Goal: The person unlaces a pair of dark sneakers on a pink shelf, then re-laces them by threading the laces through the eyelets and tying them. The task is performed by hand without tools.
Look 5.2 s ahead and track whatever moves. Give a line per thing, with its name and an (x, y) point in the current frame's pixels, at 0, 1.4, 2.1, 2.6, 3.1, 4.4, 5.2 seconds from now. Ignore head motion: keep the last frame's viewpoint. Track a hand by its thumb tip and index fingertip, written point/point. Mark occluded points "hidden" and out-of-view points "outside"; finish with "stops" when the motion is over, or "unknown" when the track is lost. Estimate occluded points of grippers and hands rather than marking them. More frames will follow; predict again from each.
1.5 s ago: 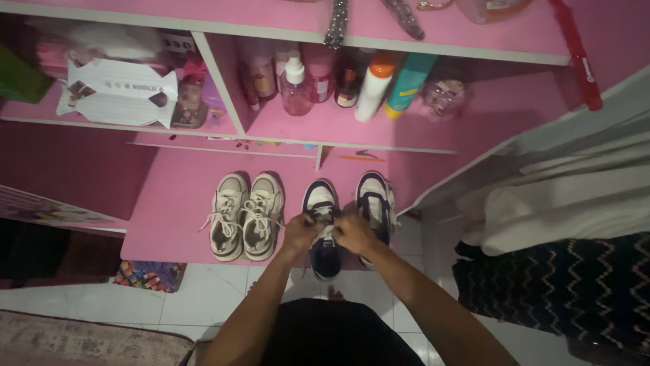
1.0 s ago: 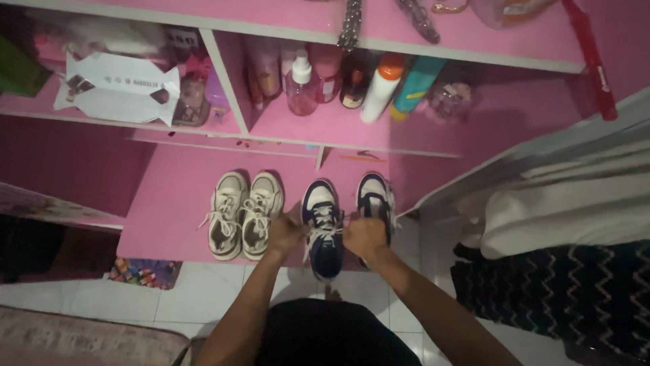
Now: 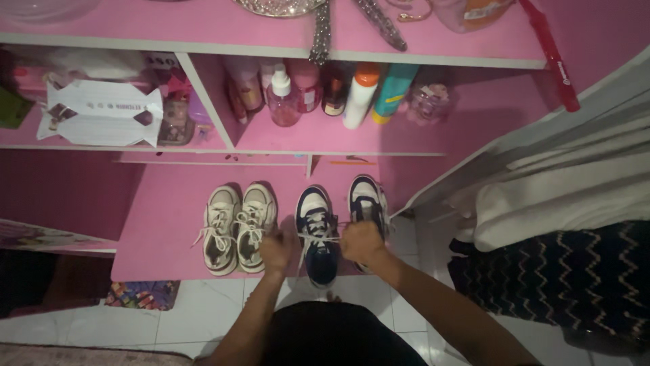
navy and white sneaker: (317, 235) (312, 238) (292, 222) stops
navy and white sneaker: (367, 213) (367, 213) (368, 224) (346, 236) stops
white shoelace: (385, 210) (385, 210) (385, 210) (385, 210) (380, 213) (356, 213) (371, 205)
left hand: (289, 231)/(286, 236) (288, 242)/(282, 248) (290, 251)/(278, 233) (347, 248)/(334, 220) (388, 246)/(384, 243) (341, 209)/(335, 194) (346, 212)/(338, 210)
right hand: (343, 243)/(350, 243) (343, 252)/(361, 259) (374, 252)/(379, 264) (375, 255)/(378, 255) (398, 253)/(389, 255) (349, 213)/(347, 212) (350, 215)/(349, 218)

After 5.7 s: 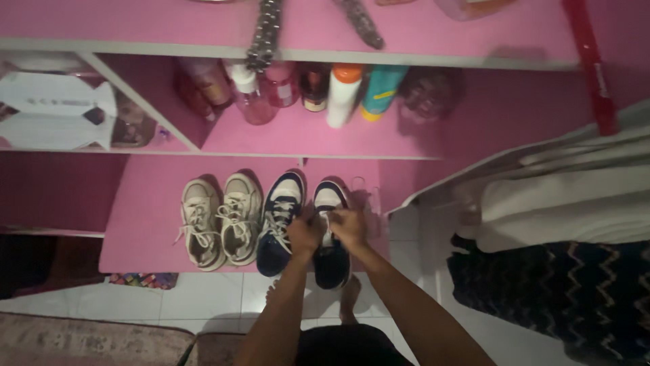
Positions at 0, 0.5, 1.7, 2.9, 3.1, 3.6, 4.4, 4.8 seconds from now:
white shoelace: (361, 203) (359, 205) (360, 211) (352, 227) (353, 229) (353, 231) (354, 228) (362, 217)
left hand: (320, 218)/(316, 217) (324, 216)/(315, 210) (329, 221)/(331, 219) (328, 215)/(334, 218) (330, 216)/(335, 219) (329, 217)/(333, 219) (319, 219)/(316, 220) (318, 209)/(310, 212)
right hand: (329, 219)/(328, 218) (330, 222)/(330, 217) (344, 229)/(343, 215) (339, 209)/(319, 188) (332, 217)/(318, 187) (336, 219)/(318, 186) (343, 210)/(325, 181) (322, 253)/(346, 237)

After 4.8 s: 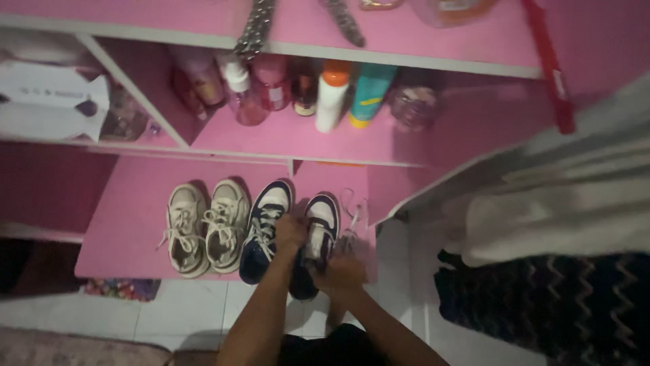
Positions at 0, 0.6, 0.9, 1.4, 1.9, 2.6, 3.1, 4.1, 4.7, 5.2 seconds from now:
white shoelace: (349, 226) (345, 252) (282, 278) (335, 230) (334, 228) (363, 253) (349, 254) (342, 254) (307, 279) (308, 276)
left hand: (307, 219)/(299, 223) (230, 190)/(235, 192) outside (286, 216)/(286, 215) (294, 227)/(293, 223) (362, 218)/(375, 237) (322, 249)/(318, 242) (335, 231)/(351, 245) (307, 222)/(310, 223) (308, 218)/(311, 227)
right hand: (309, 262)/(334, 247) (325, 269)/(335, 262) (327, 266)/(341, 250) (336, 241)/(349, 250) (349, 225)/(345, 229) (357, 271)/(347, 270) (401, 238)/(385, 233) (353, 268)/(348, 267) (342, 253)/(343, 251) (344, 240)/(336, 245)

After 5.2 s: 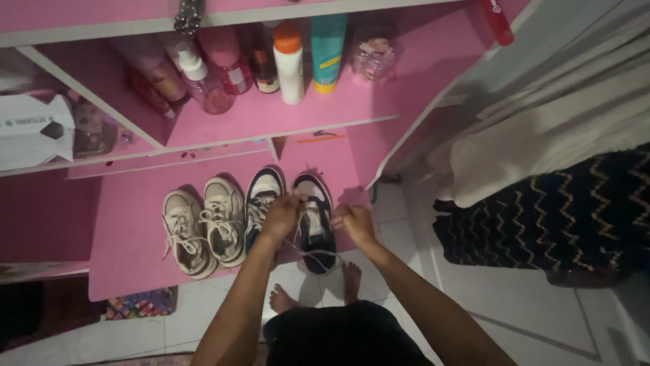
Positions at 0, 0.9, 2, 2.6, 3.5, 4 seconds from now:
left hand: (300, 192)/(306, 201) (311, 208)/(308, 209) (313, 211)/(307, 211) (316, 213)/(315, 211) stops
right hand: (342, 208)/(335, 214) (324, 233)/(332, 223) (319, 224)/(329, 222) stops

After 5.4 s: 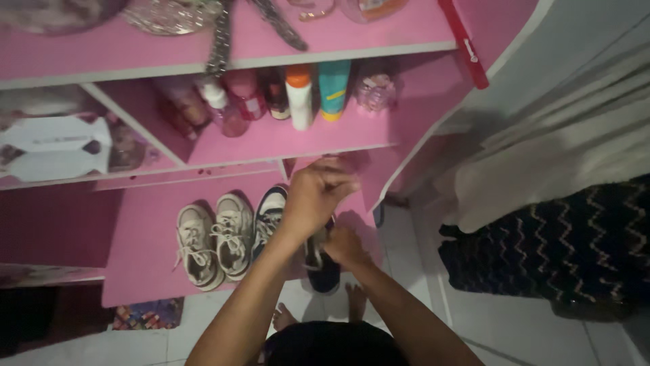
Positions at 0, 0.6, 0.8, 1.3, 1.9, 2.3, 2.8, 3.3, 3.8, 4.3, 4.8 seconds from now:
navy and white sneaker: (321, 252) (319, 265) (315, 246) (318, 238) (319, 246) (319, 246) (319, 246) (312, 245) (318, 267) stops
white shoelace: (316, 247) (338, 210) (342, 203) (366, 227) (343, 214) (345, 214) (314, 222) (288, 224) (311, 202) (351, 243) (357, 242)
left hand: (355, 187)/(352, 177) (328, 183)/(329, 175) (344, 251)/(328, 256) (335, 256)/(334, 259) (288, 222)/(287, 224) (300, 226)/(300, 212) (296, 204)/(304, 210) (249, 177)/(261, 181) (288, 188)/(284, 174) (377, 133)/(389, 106) (339, 94)/(352, 34)
right hand: (321, 244)/(330, 242) (346, 195)/(336, 210) (355, 189)/(338, 197) (494, 181)/(439, 166) (388, 170)/(365, 179) (381, 181)/(361, 191) (327, 247)/(328, 251) (315, 255)/(319, 253) (358, 177)/(336, 171) (376, 122)/(367, 165) (367, 132)/(352, 170)

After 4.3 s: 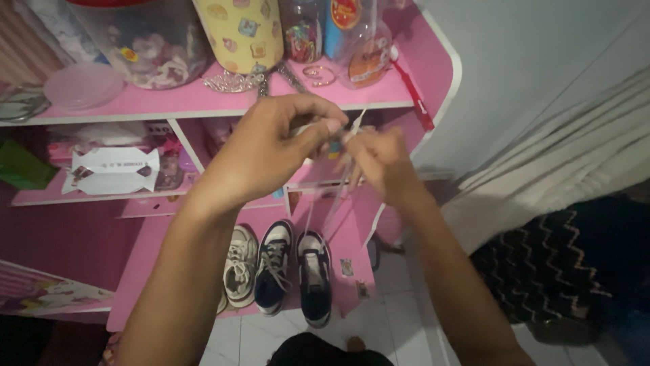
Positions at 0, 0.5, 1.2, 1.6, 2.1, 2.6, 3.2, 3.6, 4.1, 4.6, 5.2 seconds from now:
white shoelace: (330, 196) (332, 188) (317, 179) (307, 207) (332, 223) (334, 219) (328, 186) (326, 154) (321, 183) (332, 225) (356, 243)
left hand: (335, 127)/(343, 122) (321, 112)/(327, 95) (320, 126)/(320, 124) (294, 161)/(296, 158) (329, 275)/(320, 276) (333, 272)/(325, 277) (314, 130)/(322, 117) (345, 73)/(346, 67) (349, 124)/(350, 113) (306, 188)/(303, 185) (322, 261)/(317, 258)
right hand: (345, 140)/(343, 166) (338, 139)/(333, 163) (334, 177)/(336, 196) (307, 229)/(313, 238) (347, 190)/(341, 221) (353, 186)/(347, 214) (363, 137)/(353, 176) (348, 111)/(338, 140) (335, 141)/(325, 141) (348, 222)/(340, 233) (421, 205)/(414, 224)

